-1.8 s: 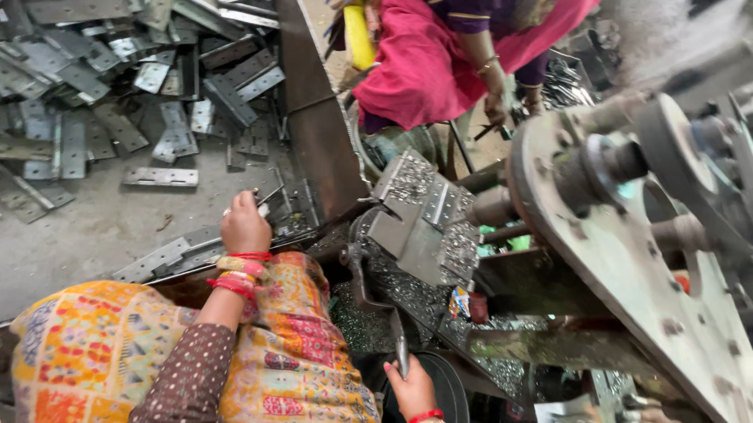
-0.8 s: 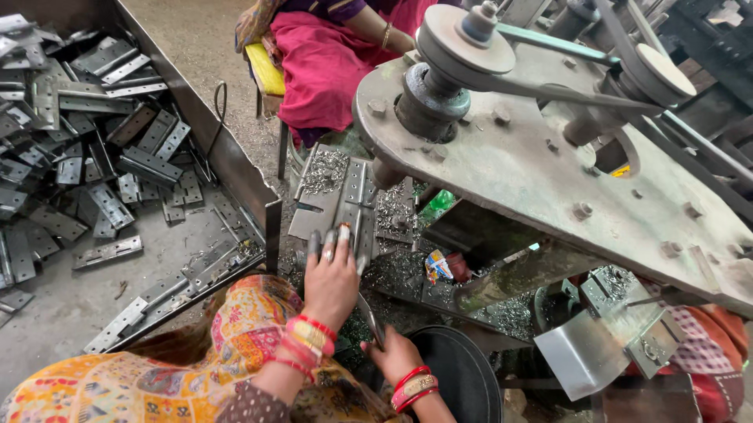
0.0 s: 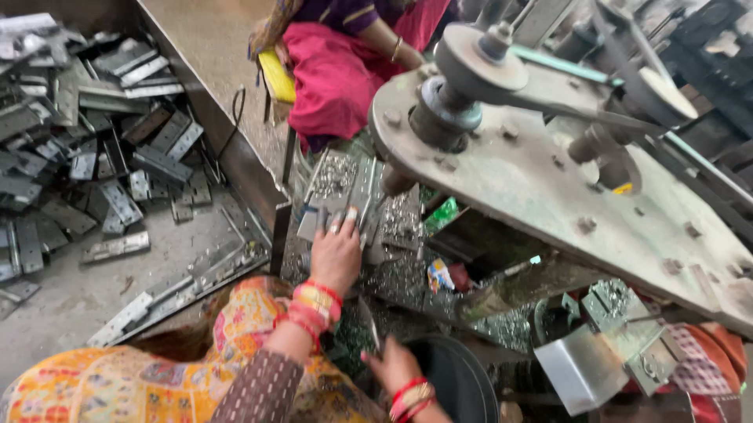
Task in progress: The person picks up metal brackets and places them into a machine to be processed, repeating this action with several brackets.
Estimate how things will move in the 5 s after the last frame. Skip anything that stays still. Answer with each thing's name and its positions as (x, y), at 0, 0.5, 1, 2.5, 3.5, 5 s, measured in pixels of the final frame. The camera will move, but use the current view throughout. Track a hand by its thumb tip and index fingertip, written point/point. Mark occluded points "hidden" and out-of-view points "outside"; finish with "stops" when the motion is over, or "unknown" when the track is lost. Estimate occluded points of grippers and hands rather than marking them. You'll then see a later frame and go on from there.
steel hinge bracket: (360, 213) (365, 209) (365, 196) (342, 230) (362, 221) (363, 201)
left hand: (354, 242)/(353, 232) (357, 239)/(354, 233) (356, 226)/(356, 220) (368, 245)/(367, 234) (358, 239)/(355, 225) (354, 230)/(354, 228)

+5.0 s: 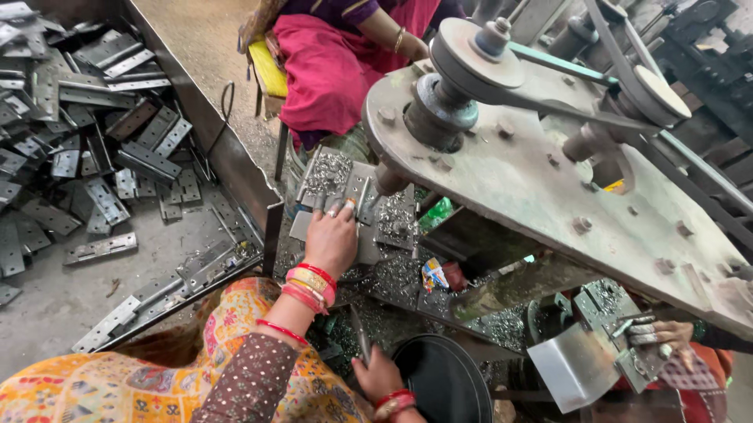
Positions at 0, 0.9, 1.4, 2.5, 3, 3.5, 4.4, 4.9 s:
steel hinge bracket: (359, 196) (364, 184) (360, 182) (360, 182) (360, 182) (365, 180) (367, 167) hidden
steel hinge bracket: (101, 249) (101, 249) (101, 249) (139, 231) (348, 233) (354, 221) (355, 208) (360, 193)
metal machine lever handle: (361, 338) (360, 335) (379, 319) (367, 321) (368, 329) (367, 325) (356, 339) (359, 336)
left hand: (350, 226)/(349, 223) (356, 219)/(353, 223) (230, 227)/(232, 206) (135, 241)/(124, 233) (348, 261)/(347, 235) (356, 240)/(350, 226) (351, 231)/(348, 218) (354, 223)/(352, 216)
right hand: (353, 356)/(366, 356) (353, 354)/(367, 353) (366, 339)/(377, 337) (360, 344)/(372, 342) (359, 350)/(376, 350) (360, 348)/(375, 349) (348, 353)/(362, 352) (352, 352)/(366, 353)

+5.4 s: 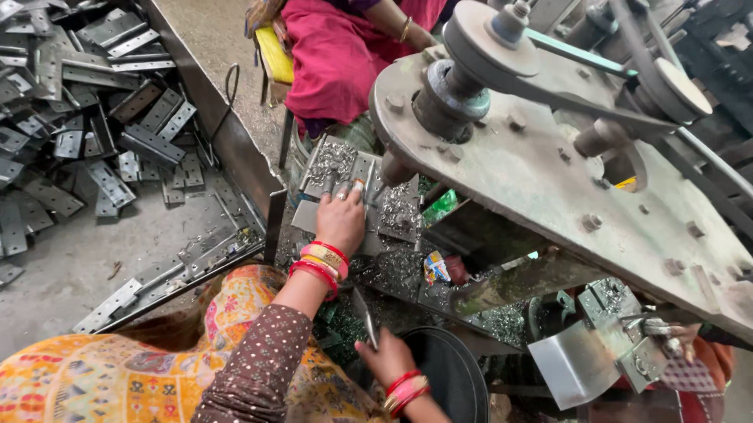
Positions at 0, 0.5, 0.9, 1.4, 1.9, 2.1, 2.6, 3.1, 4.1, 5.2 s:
steel hinge bracket: (366, 179) (364, 192) (373, 246) (342, 220) (363, 205) (362, 203) (360, 206) (365, 197) (365, 184) (378, 175)
metal machine lever handle: (368, 321) (370, 316) (373, 314) (375, 318) (369, 322) (367, 321) (362, 325) (362, 326) (365, 323) (395, 308)
left hand: (359, 213)/(358, 215) (357, 223)/(357, 221) (370, 263)/(370, 254) (355, 243)/(330, 220) (360, 229)/(358, 214) (362, 226)/(358, 213) (356, 233)/(353, 222) (361, 217)/(359, 209) (358, 219)/(354, 212) (133, 175)/(84, 163)
right hand: (361, 346)/(378, 344) (360, 340)/(376, 342) (364, 335)/(379, 336) (363, 339)/(379, 339) (362, 338)/(375, 338) (360, 340)/(373, 339) (354, 340)/(367, 338) (355, 344)/(368, 344) (356, 342)/(372, 341) (370, 322)/(383, 322)

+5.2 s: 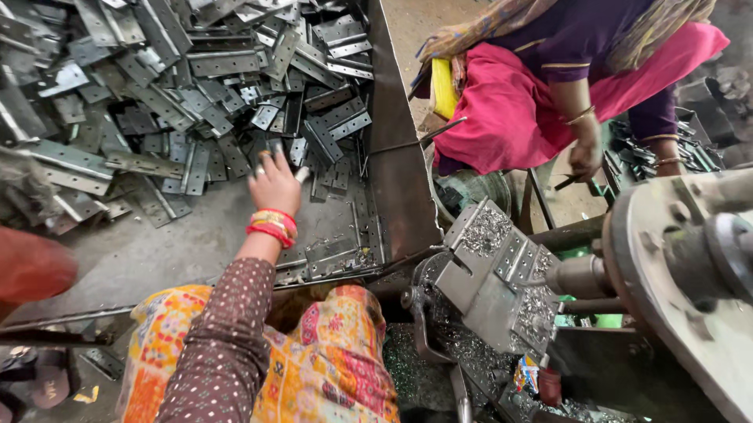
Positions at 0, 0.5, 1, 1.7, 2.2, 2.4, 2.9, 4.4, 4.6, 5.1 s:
steel hinge bracket: (273, 159) (273, 210) (301, 237) (507, 325) (501, 311) (507, 316) (515, 332) (521, 320) (527, 310) (528, 305)
steel hinge bracket: hidden hidden (283, 223) (308, 246) stops
metal machine lever handle: (461, 397) (457, 401) (452, 405) (452, 409) (452, 410) (452, 413) (450, 414) (430, 407) (438, 402) (437, 404)
left hand: (302, 170)/(275, 147) (262, 212)/(262, 211) (290, 235)/(292, 228) (460, 324)/(472, 306) (454, 303)/(471, 287) (456, 303)/(475, 289) (460, 310)/(479, 293) (488, 326)/(489, 309) (496, 317)/(494, 308) (490, 318)/(490, 309)
right hand: (429, 397)/(441, 404) (435, 400)/(445, 406) (437, 422)/outside outside outside outside outside outside outside outside

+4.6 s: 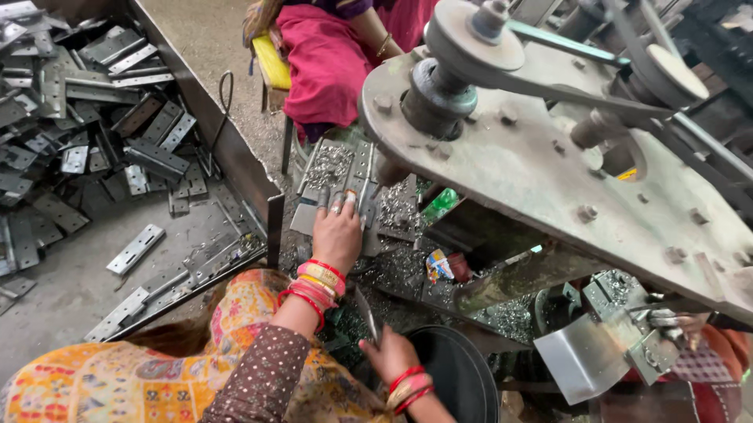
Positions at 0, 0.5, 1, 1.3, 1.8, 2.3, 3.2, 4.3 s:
steel hinge bracket: (358, 202) (358, 198) (360, 180) (361, 187) (358, 190) (361, 182) (362, 251) (357, 210)
left hand: (355, 223)/(353, 218) (351, 227)/(350, 220) (352, 214)/(350, 214) (353, 219)/(351, 216) (352, 220)/(350, 219) (354, 220)/(353, 217) (358, 275)/(356, 258) (355, 232)/(348, 221)

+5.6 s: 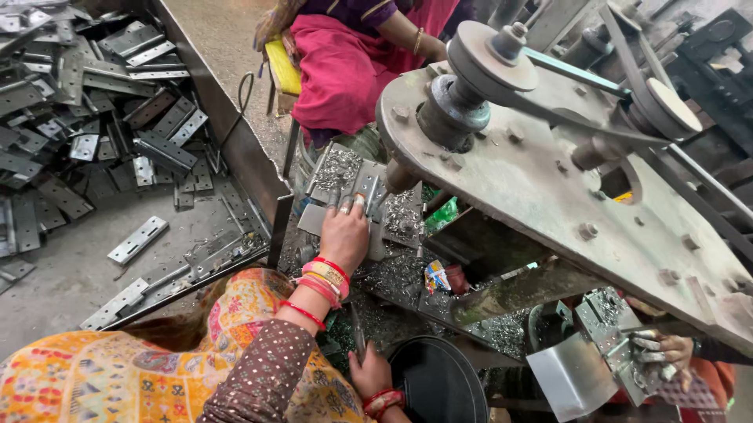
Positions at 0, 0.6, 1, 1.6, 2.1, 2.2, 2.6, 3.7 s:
steel hinge bracket: (369, 194) (370, 187) (374, 184) (368, 180) stops
steel hinge bracket: (138, 240) (138, 240) (138, 240) (129, 243) (138, 233) (160, 216) (343, 220) (359, 216)
metal machine lever handle: (359, 336) (365, 335) (365, 331) (389, 317) (387, 318) (381, 319) (371, 319) (369, 321)
left hand: (361, 222)/(359, 216) (365, 222)/(362, 218) (365, 223)/(363, 219) (118, 245)/(110, 232) (137, 239)/(130, 234) (161, 234)/(147, 226) (347, 260)/(350, 231) (355, 232)/(352, 219)
right hand: (352, 350)/(364, 351) (355, 347)/(367, 350) (356, 345)/(366, 341) (369, 335)/(382, 331) (373, 336)/(385, 334) (371, 337)/(383, 334) (362, 340)/(378, 337) (359, 346)/(378, 348)

